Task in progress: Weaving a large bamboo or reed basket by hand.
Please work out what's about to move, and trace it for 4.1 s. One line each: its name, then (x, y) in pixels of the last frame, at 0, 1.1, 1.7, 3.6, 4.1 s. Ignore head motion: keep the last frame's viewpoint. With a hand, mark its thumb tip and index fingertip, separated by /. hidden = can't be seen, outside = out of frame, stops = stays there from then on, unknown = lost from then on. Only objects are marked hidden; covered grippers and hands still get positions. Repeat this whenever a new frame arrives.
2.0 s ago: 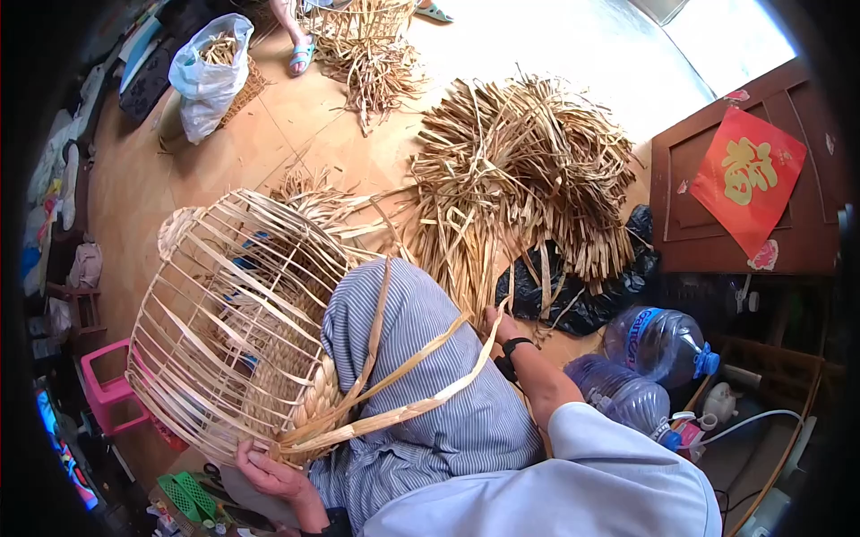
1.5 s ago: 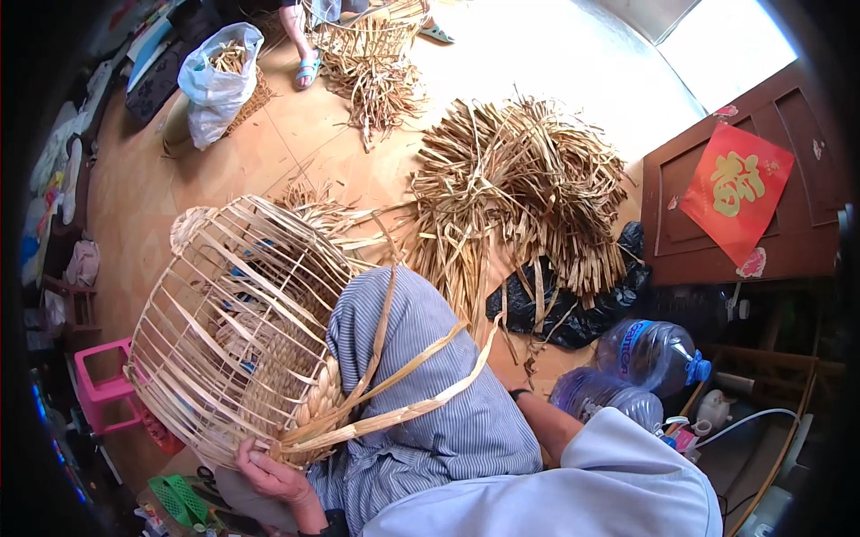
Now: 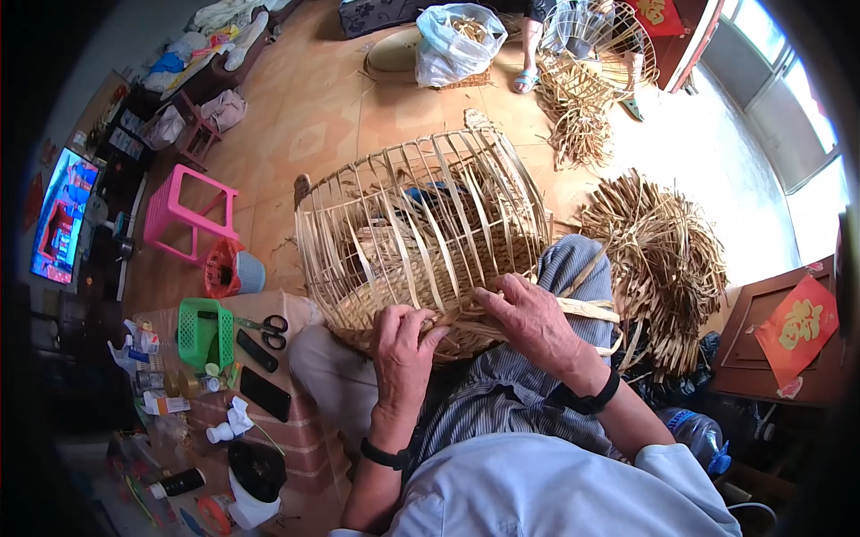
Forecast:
bunch of flat reed weaving strands: (571, 309) (508, 323) (525, 319) (533, 313) (525, 312)
left hand: (437, 334)/(426, 314) (456, 316)/(461, 296) (465, 307)/(464, 299) (478, 299)/(478, 295) (472, 296)/(475, 292)
right hand: (496, 319)/(478, 289) (513, 339)/(517, 321) (478, 353)/(482, 340) (498, 320)/(507, 310) (493, 318)/(484, 302)

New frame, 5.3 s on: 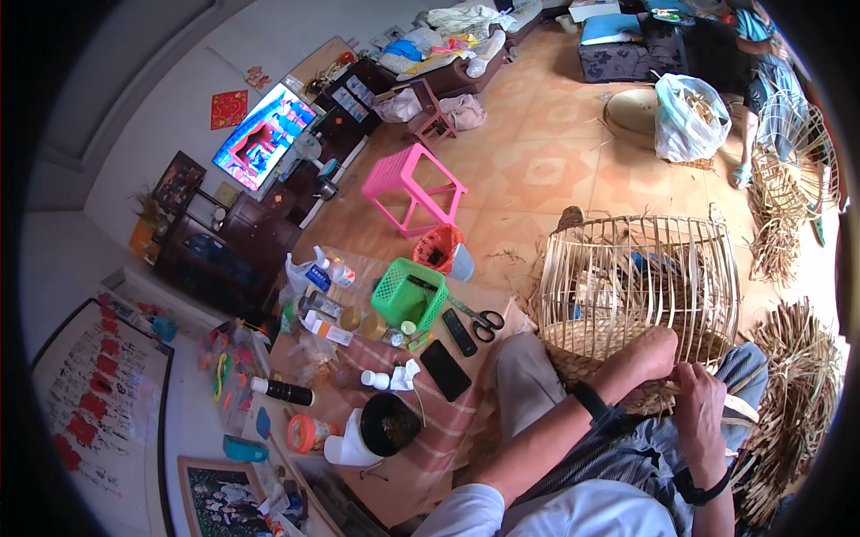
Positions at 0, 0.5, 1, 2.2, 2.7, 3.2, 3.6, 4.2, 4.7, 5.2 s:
bunch of flat reed weaving strands: (705, 389) (704, 402) (680, 404) (686, 350) (685, 354) (685, 355) (688, 346) (685, 364) (691, 346) (697, 344)
left hand: (665, 361)/(660, 364) (665, 359)/(662, 359) (653, 345)/(648, 342) (668, 350)/(677, 324) (669, 353)/(667, 341) (673, 349)/(669, 340) (670, 351)/(667, 334) (672, 355)/(668, 340) (672, 356)/(667, 339) (677, 372)/(669, 345)
right hand: (685, 385)/(680, 375) (676, 412)/(679, 398) (658, 437)/(660, 418) (680, 349)/(693, 348) (694, 333)/(701, 324) (684, 351)/(691, 338) (695, 328)/(701, 315) (691, 364)/(692, 349) (713, 331)/(717, 318) (690, 353)/(692, 354)

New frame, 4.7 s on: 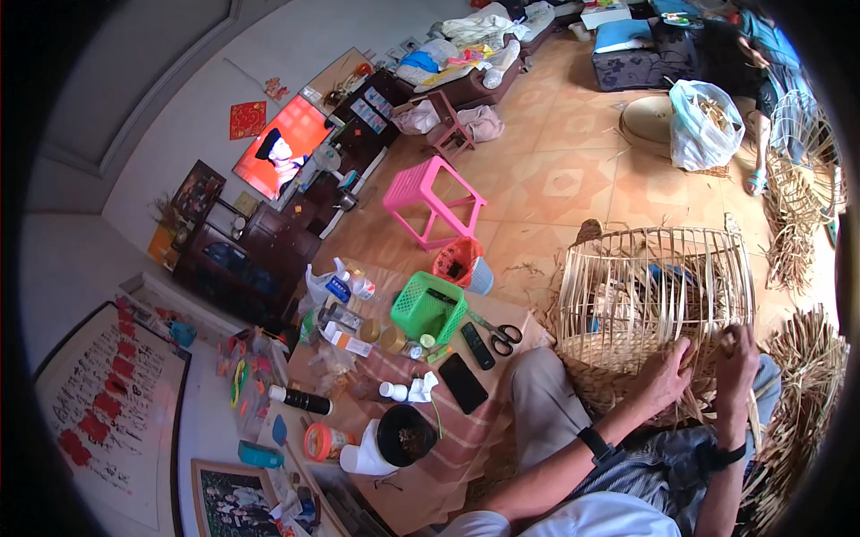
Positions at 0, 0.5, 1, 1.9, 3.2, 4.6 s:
large half-woven reed basket: (653, 317) (654, 319) (652, 319) (654, 320) (671, 314) (672, 315)
bunch of flat reed weaving strands: (705, 360) (711, 357) (716, 343) (724, 355) (719, 361) (701, 373)
left hand: (687, 369)/(682, 352) (691, 386)/(684, 358) (690, 381)/(685, 350) (683, 390)/(683, 357) (675, 383)/(676, 370) (670, 400)/(675, 381)
right hand: (727, 344)/(731, 331) (705, 366)/(706, 367) (734, 328)/(734, 332) (752, 331)/(747, 338) (693, 399)/(692, 371) (690, 415)/(695, 388)

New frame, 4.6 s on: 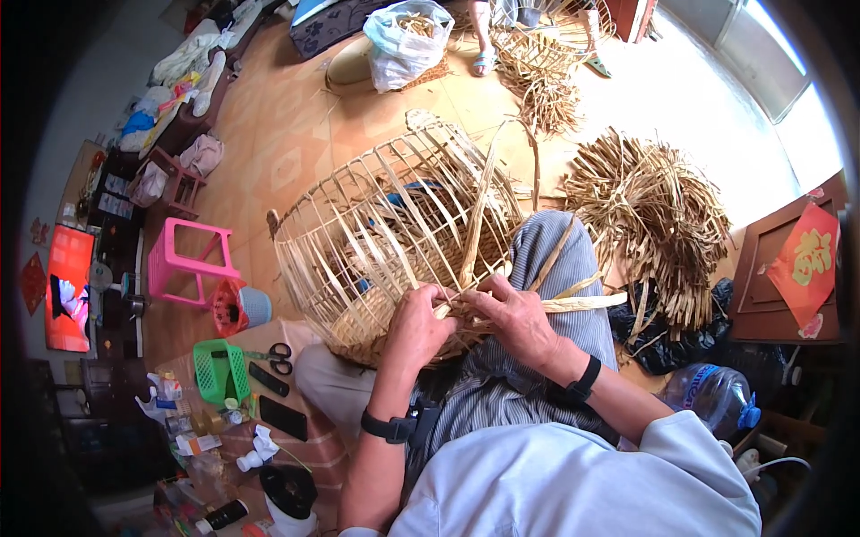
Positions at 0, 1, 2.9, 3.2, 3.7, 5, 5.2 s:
large half-woven reed basket: (396, 244) (391, 253) (371, 264) (377, 260) (379, 262) (382, 260) (385, 250)
bunch of flat reed weaving strands: (470, 275) (471, 273) (468, 304) (475, 309) (487, 336) (499, 295) (499, 298)
left hand: (454, 320)/(449, 298) (444, 311)/(438, 305) (454, 306)/(434, 289) (444, 306)/(434, 288) (444, 308)/(436, 288) (417, 316)/(424, 299) (401, 315)/(410, 294)
right hand: (489, 319)/(469, 295) (487, 315)/(473, 295) (484, 352)/(481, 319) (475, 349)/(476, 334) (500, 381)/(505, 387) (614, 238)/(610, 215) (510, 333)/(514, 303)

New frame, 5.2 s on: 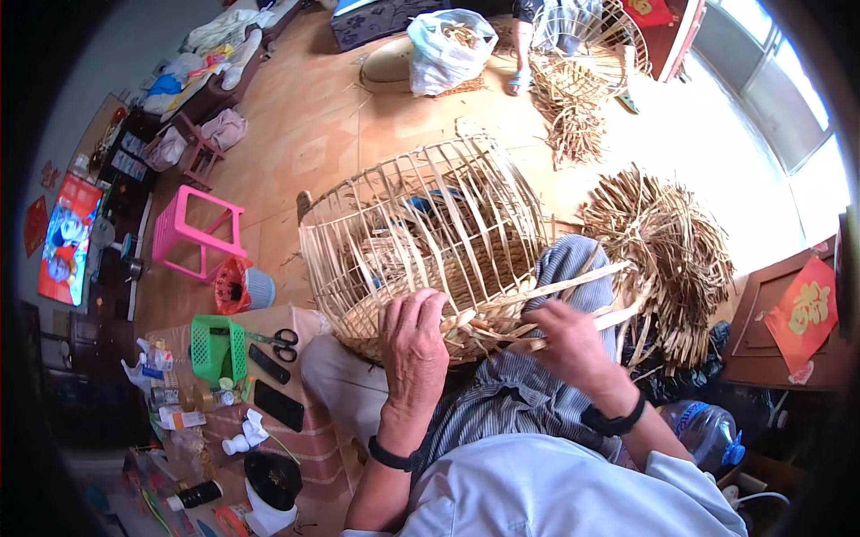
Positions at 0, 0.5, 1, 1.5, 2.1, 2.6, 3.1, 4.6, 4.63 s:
large half-woven reed basket: (422, 250) (422, 251) (418, 252) (410, 263) (411, 262) (413, 263) (414, 263) (411, 266) (408, 269)
bunch of flat reed weaving strands: (524, 311) (514, 337) (537, 332) (535, 272) (525, 271) (514, 242) (502, 247) (461, 305) (453, 307)
left hand: (429, 316)/(441, 296) (458, 309)/(471, 291) (475, 339)/(488, 314) (491, 318)/(484, 306) (500, 318)/(487, 280) (493, 314)/(481, 293) (490, 316)/(483, 296) (448, 319)/(438, 331) (434, 321)/(424, 334)
right hand: (528, 347)/(535, 318) (511, 382)/(510, 368) (585, 347)/(579, 357) (624, 267)/(615, 246) (531, 246)/(536, 253) (494, 270)/(492, 264) (496, 275)/(487, 254) (477, 314)/(487, 309) (467, 320)/(475, 313)

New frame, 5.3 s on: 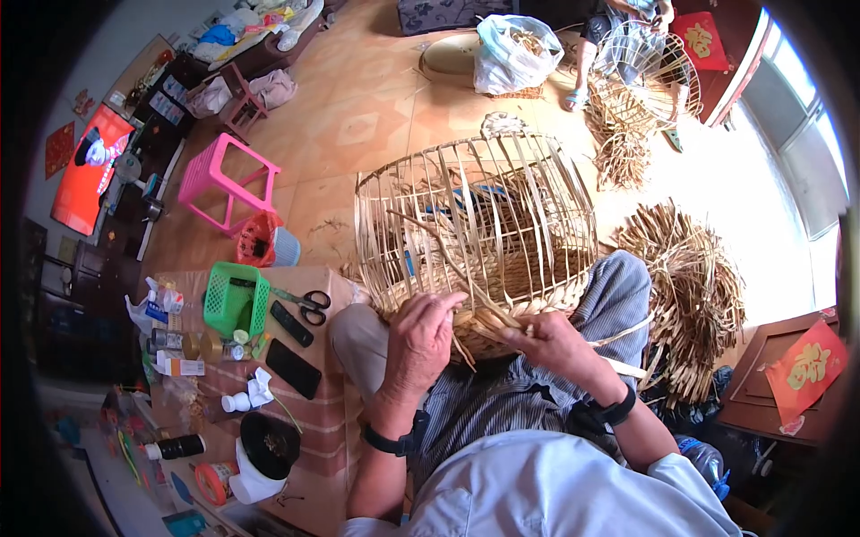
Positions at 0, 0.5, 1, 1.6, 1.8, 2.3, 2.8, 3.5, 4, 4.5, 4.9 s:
bunch of flat reed weaving strands: (486, 314) (535, 328) (545, 329) (528, 322) (525, 329) (578, 310) (543, 266) (510, 245) (526, 252) (522, 304) (508, 299)
left hand: (446, 312)/(457, 296) (462, 313)/(474, 300) (459, 313)/(455, 280) (465, 313)/(463, 285) (466, 325)/(466, 289) (483, 321)/(483, 305) (486, 311)/(478, 298) (515, 324)/(486, 296) (508, 321)/(489, 296) (504, 325)/(493, 301) (494, 304)/(488, 302)
right hand: (506, 336)/(520, 332) (636, 305)/(629, 295) (718, 298)/(721, 271) (512, 335)/(522, 321) (523, 355)/(530, 339) (705, 307)/(693, 298) (493, 305)/(496, 282) (496, 277)/(499, 276) (518, 271)/(523, 252) (564, 325)/(556, 318) (524, 331)/(532, 325)

